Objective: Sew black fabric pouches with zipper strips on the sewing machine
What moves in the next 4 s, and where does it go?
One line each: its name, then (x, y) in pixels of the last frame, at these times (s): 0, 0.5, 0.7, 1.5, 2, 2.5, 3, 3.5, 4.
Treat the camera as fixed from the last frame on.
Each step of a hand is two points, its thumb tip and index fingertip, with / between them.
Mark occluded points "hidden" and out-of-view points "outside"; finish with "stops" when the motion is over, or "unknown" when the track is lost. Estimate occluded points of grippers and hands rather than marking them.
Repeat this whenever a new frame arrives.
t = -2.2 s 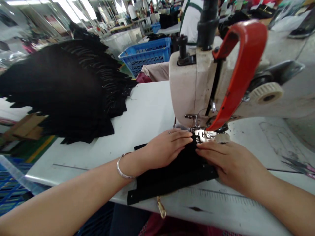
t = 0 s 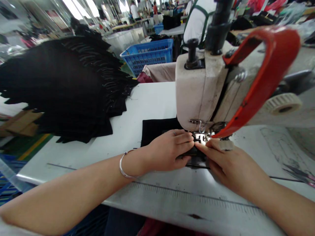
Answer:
black fabric zipper pouch: (165, 131) (167, 126) (167, 128) (166, 132) (166, 132) (166, 128) (166, 124) stops
left hand: (192, 157)/(197, 148) (186, 151)/(190, 142) (193, 153)/(193, 148) (193, 155)/(197, 154) (191, 156)/(197, 156) (193, 149)/(196, 150) (192, 142)/(196, 144) stops
right hand: (209, 158)/(197, 148) (211, 147)/(217, 151) (208, 155)/(214, 161) (204, 156)/(199, 153) (202, 157)/(199, 157) (203, 149)/(199, 150) (204, 144)/(200, 144) stops

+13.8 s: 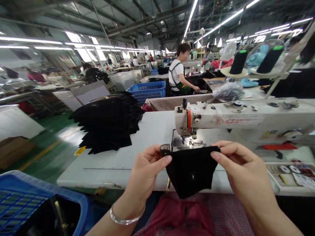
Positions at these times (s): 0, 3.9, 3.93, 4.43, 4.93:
black fabric zipper pouch: (192, 170) (162, 168) (162, 169) (168, 155) (171, 151)
left hand: (172, 157)/(169, 151) (173, 149)/(176, 149) (174, 148)/(176, 148) (178, 140)/(179, 137) unknown
right hand: (214, 156)/(220, 156) (180, 160)/(174, 158) (181, 159)/(175, 157) (185, 152)/(177, 148) (189, 153)/(180, 147)

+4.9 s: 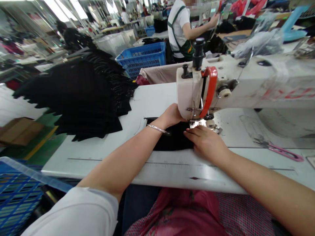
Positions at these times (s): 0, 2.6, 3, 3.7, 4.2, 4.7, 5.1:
black fabric zipper pouch: (172, 138) (165, 135) (164, 133) (165, 132) (162, 133) (163, 132) (170, 139)

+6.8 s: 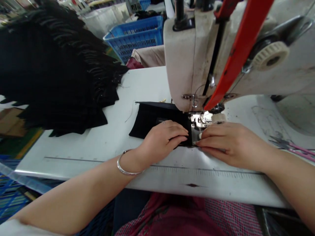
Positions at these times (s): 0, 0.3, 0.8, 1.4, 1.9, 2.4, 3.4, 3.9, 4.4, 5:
black fabric zipper pouch: (160, 121) (159, 120) (160, 120) (161, 116) (161, 116) (160, 109) (159, 103) (148, 101) (175, 146) (173, 163)
left hand: (186, 136)/(190, 136) (188, 144)/(192, 143) (187, 143)/(191, 142) (189, 136)/(192, 136) (186, 139)/(191, 139) (184, 131)/(191, 130) (179, 120)/(188, 121) (178, 104)/(187, 102) (175, 131)/(189, 124) (171, 133)/(192, 129)
right hand: (203, 148)/(196, 147) (198, 152)/(191, 151) (198, 152)/(189, 149) (201, 145)/(193, 143) (201, 146)/(192, 140) (199, 139)/(190, 131) (197, 133)/(190, 127) (197, 136)/(187, 132) (201, 137)/(190, 135) (204, 144)/(192, 143)

